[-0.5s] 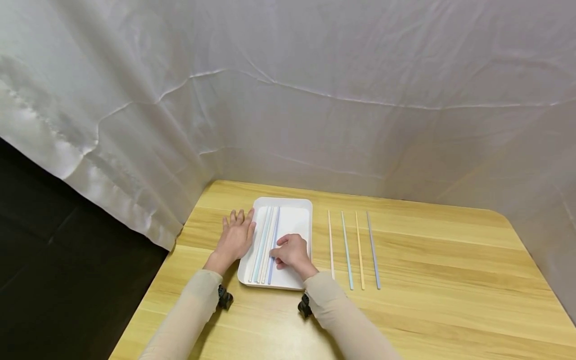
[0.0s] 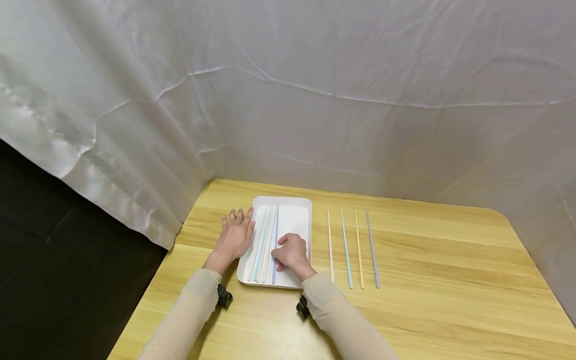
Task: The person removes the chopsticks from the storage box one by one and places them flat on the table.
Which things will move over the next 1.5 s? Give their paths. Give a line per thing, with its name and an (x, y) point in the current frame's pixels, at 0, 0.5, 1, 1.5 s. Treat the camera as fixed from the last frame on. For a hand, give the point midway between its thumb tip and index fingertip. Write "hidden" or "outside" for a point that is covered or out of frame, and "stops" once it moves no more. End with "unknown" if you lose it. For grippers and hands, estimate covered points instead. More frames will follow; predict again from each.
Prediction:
purple-blue chopstick: (276, 245) (280, 246) (286, 238) (313, 228)
right hand: (278, 251) (280, 252) (286, 246) (311, 232)

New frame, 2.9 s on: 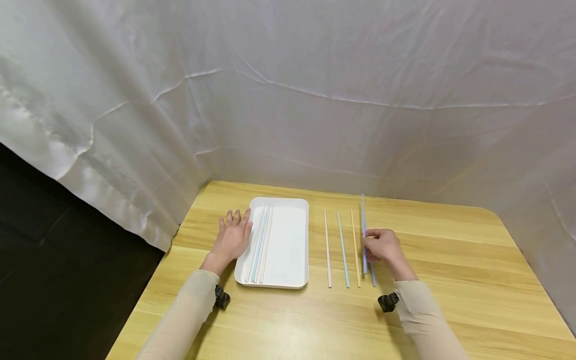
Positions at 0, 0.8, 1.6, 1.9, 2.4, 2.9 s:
purple-blue chopstick: (364, 235) (382, 245) stops
right hand: (365, 238) (384, 248) (384, 252) (384, 253) (382, 250) (355, 234)

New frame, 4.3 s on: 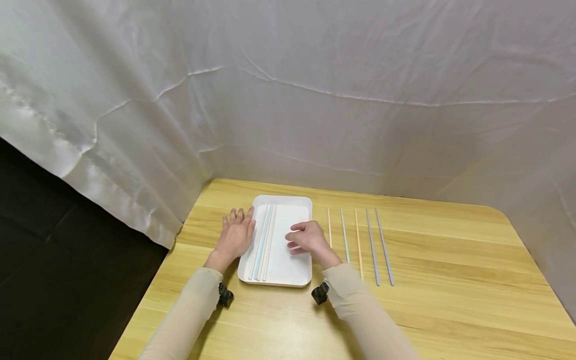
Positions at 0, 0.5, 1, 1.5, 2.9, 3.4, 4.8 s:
cream chopstick: (270, 243) (270, 243) (270, 243) (270, 243) (275, 242) (278, 240) (332, 226)
right hand: (290, 233) (281, 241) (276, 243) (272, 245) (276, 247) (278, 245) (332, 229)

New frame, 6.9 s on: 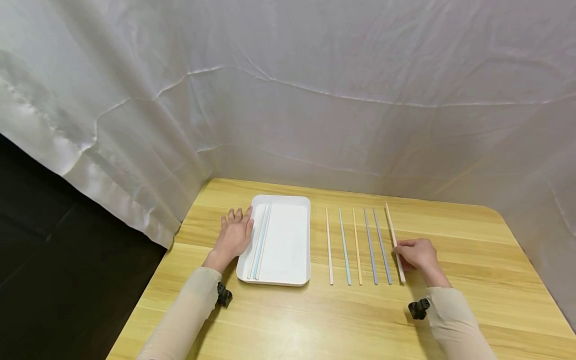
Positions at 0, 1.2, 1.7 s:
right hand: (397, 248) (389, 241) (355, 226)

